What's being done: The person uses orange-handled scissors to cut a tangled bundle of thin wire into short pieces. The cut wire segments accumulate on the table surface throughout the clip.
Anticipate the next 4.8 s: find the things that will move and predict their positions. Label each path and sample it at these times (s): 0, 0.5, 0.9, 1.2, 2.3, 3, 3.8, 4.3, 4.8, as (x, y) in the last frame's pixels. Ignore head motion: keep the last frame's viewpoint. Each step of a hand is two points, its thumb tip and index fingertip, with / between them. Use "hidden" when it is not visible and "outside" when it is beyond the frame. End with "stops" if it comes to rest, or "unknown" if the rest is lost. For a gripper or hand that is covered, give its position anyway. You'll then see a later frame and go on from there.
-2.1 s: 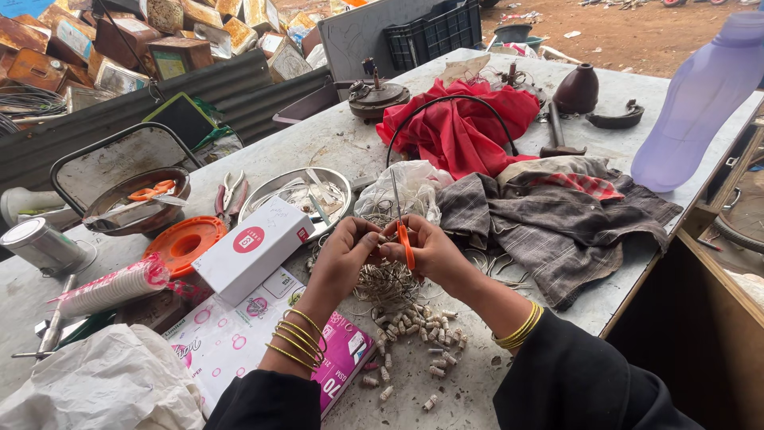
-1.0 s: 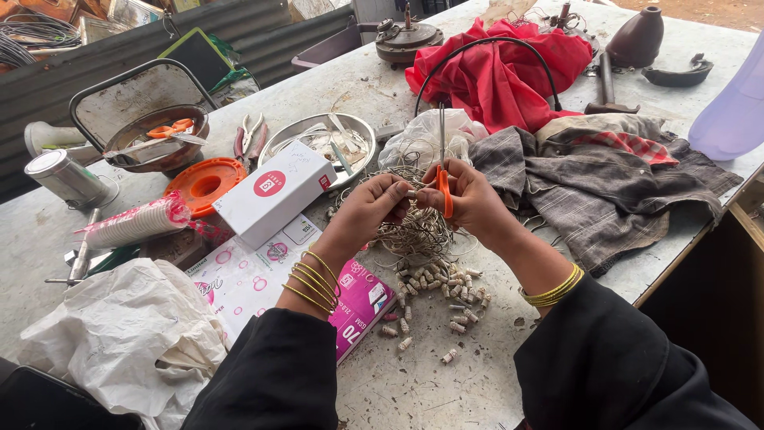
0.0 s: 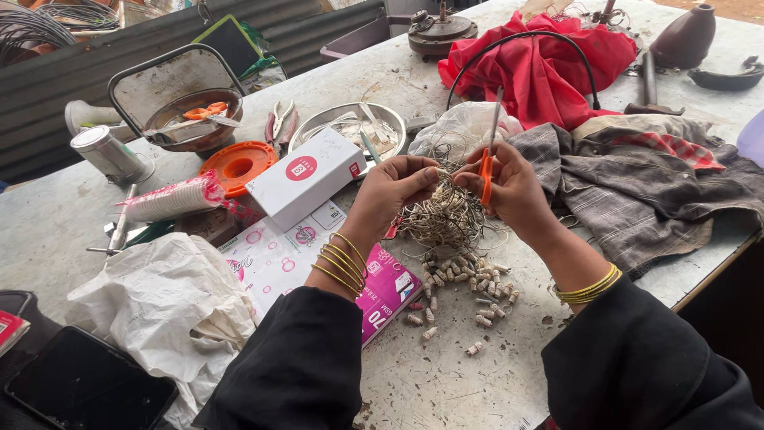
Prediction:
orange-handled scissors: (488, 161) (439, 208) (447, 192) (447, 190) (471, 174) (479, 170) (497, 149) (468, 177) (471, 176)
thin wire strand: (444, 173) (417, 154) (438, 154) (440, 153) (415, 154) (425, 197) (440, 147) (448, 164) (413, 157)
left hand: (431, 171)/(436, 168) (406, 149)/(409, 148) (430, 159)/(430, 160) (431, 157)/(430, 157) (402, 152)/(401, 147) (419, 206)/(419, 197) (426, 154)/(433, 144) (441, 173)/(444, 160) (402, 150)/(406, 138)
right hand: (464, 178)/(472, 161) (443, 200)/(430, 229) (455, 184)/(433, 215) (452, 182)/(429, 213) (462, 168)/(451, 183) (465, 170)/(455, 168) (459, 171)/(467, 142) (449, 190)/(452, 162) (442, 195)/(451, 165)

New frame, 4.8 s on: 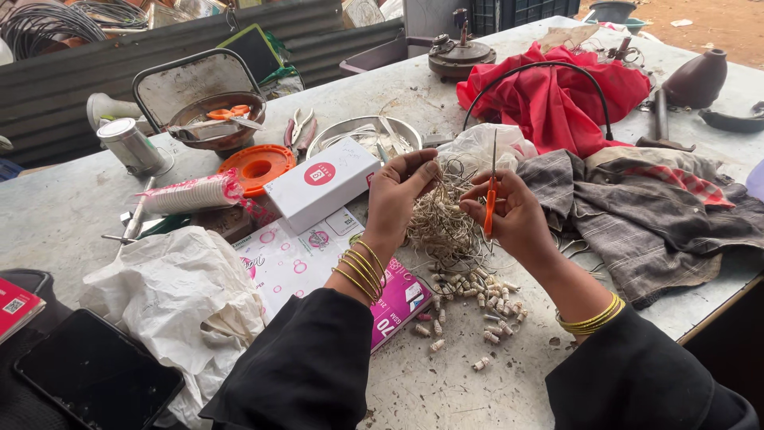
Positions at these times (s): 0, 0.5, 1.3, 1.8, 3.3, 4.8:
orange-handled scissors: (492, 192) (477, 205) (477, 204) (484, 195) (483, 201) (499, 189)
thin wire strand: (441, 171) (462, 170) (468, 173) (465, 161) (468, 161) (473, 160)
left hand: (432, 165)/(436, 154) (448, 164)/(453, 152) (457, 174)/(463, 165) (454, 162)/(458, 156) (462, 164)/(459, 156) (462, 160)/(464, 148)
right hand: (465, 207)/(474, 181) (453, 230)/(480, 181) (456, 231)/(482, 181) (461, 220)/(490, 199) (458, 229)/(483, 213) (473, 216)/(501, 182)

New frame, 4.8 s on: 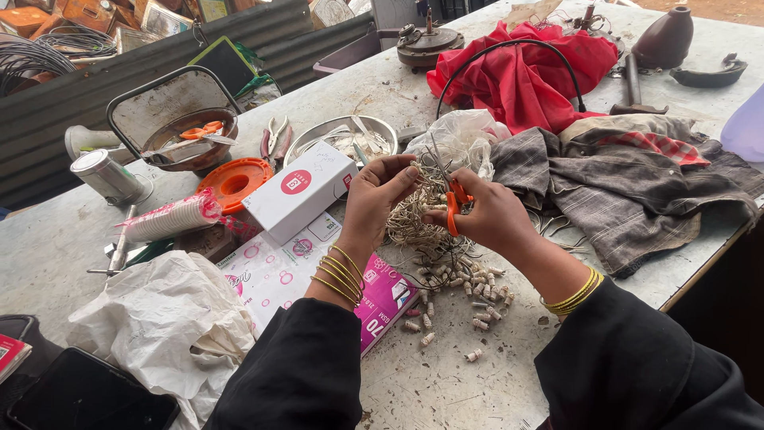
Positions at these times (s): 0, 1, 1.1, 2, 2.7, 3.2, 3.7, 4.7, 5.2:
orange-handled scissors: (451, 193) (446, 212) (448, 211) (468, 182) (463, 187) (426, 229) (434, 216) (485, 173) (463, 188)
thin wire strand: (423, 168) (434, 180) (434, 179) (427, 176) (430, 176) (409, 164) (428, 170) (415, 173) (421, 222)
left hand: (411, 170)/(414, 158) (424, 185)/(430, 171) (423, 183)/(427, 170) (417, 179)/(421, 168) (416, 177)/(423, 174) (397, 168)/(401, 159) (417, 178)/(420, 166) (407, 183)/(411, 173) (418, 245)/(411, 229)
right hand: (427, 223)/(455, 186) (423, 242)/(452, 190) (423, 239)/(451, 198) (436, 204)/(451, 177) (442, 200)/(452, 188) (423, 233)/(409, 250) (437, 214)/(419, 239) (471, 170)/(464, 180) (441, 190)/(441, 189)

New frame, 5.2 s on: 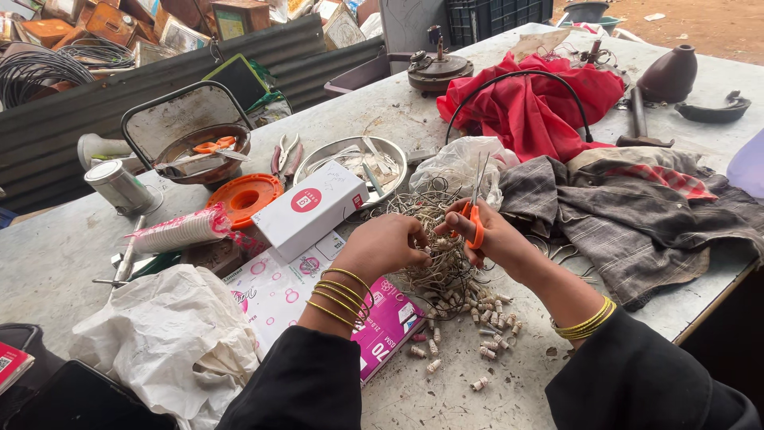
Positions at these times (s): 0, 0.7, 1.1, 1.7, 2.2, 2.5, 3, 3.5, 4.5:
orange-handled scissors: (474, 211) (476, 211) (491, 204) (449, 254) (452, 241) (455, 237) (455, 237) (457, 238) (510, 192)
thin wire strand: (432, 242) (445, 231) (431, 197) (427, 188) (451, 205) (451, 205) (451, 201) (448, 198) (423, 202)
left hand: (428, 265)/(422, 248) (445, 238)/(437, 228) (423, 203)/(425, 190) (417, 187)/(416, 180) (446, 207)/(438, 201) (445, 206)/(439, 201) (440, 208)/(437, 200) (440, 206)/(434, 197) (412, 207)/(418, 198)
right hand: (453, 213)/(451, 211) (453, 217)/(452, 210) (466, 213)/(467, 199) (460, 244)/(422, 279) (466, 225)/(418, 259) (454, 229)/(421, 250) (439, 246)/(435, 243) (437, 254)/(438, 250) (494, 195)/(483, 200)

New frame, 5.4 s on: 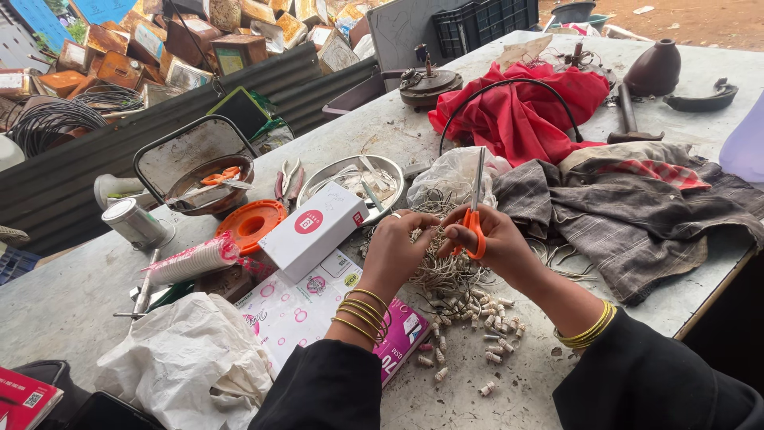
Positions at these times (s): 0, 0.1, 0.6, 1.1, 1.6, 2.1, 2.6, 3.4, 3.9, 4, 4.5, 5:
orange-handled scissors: (473, 216) (469, 220) (485, 207) (470, 212) (462, 230) (458, 237) (457, 238) (459, 235) (463, 228) (463, 225) (472, 213) (473, 213)
thin wire strand: (439, 227) (437, 230) (449, 233) (433, 206) (429, 202) (435, 210) (439, 211) (442, 213) (455, 235) (459, 237) (454, 222) (434, 212)
left hand: (433, 231)/(435, 223) (431, 235)/(433, 223) (435, 244)/(444, 232) (427, 214)/(428, 200) (418, 208)/(420, 192) (426, 213)/(431, 199) (430, 216)/(436, 202) (430, 214)/(432, 201) (466, 243)/(458, 230) (469, 251)/(461, 234) (449, 225)/(449, 210) (431, 217)/(427, 209)
right hand: (453, 229)/(449, 224) (448, 234)/(442, 228) (461, 224)/(460, 211) (444, 237)/(462, 218) (441, 253)/(467, 211) (435, 261)/(462, 207) (434, 262)/(459, 210) (436, 251)/(467, 239) (454, 242)/(466, 234) (454, 242)/(465, 231) (450, 230)/(474, 217) (447, 234)/(463, 199)

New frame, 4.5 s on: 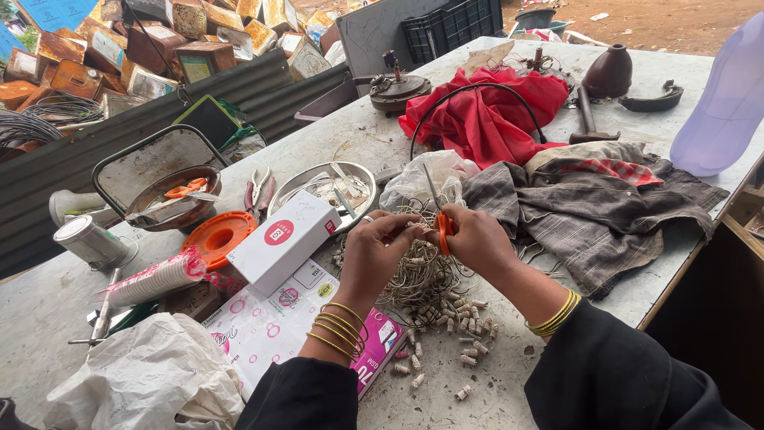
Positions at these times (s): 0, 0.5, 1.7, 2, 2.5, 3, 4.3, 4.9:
orange-handled scissors: (442, 219) (442, 218) (437, 219) (435, 218) (500, 167) (443, 215) (431, 210) (451, 191)
thin wire strand: (424, 228) (404, 220) (417, 235) (413, 232) (417, 224) (415, 211) (420, 225) (423, 237)
left hand: (418, 232)/(418, 217) (400, 224)/(397, 216) (415, 240)/(406, 237) (408, 240)/(409, 230) (412, 230)/(415, 222) (414, 220)/(417, 199) (432, 229)/(427, 221) (422, 254)/(419, 237)
right hand: (421, 237)/(444, 223) (418, 241)/(433, 204) (423, 231)/(425, 217) (422, 233)/(426, 217) (498, 173)/(464, 161) (423, 240)/(436, 193) (425, 253)/(431, 190) (450, 203)/(437, 187)

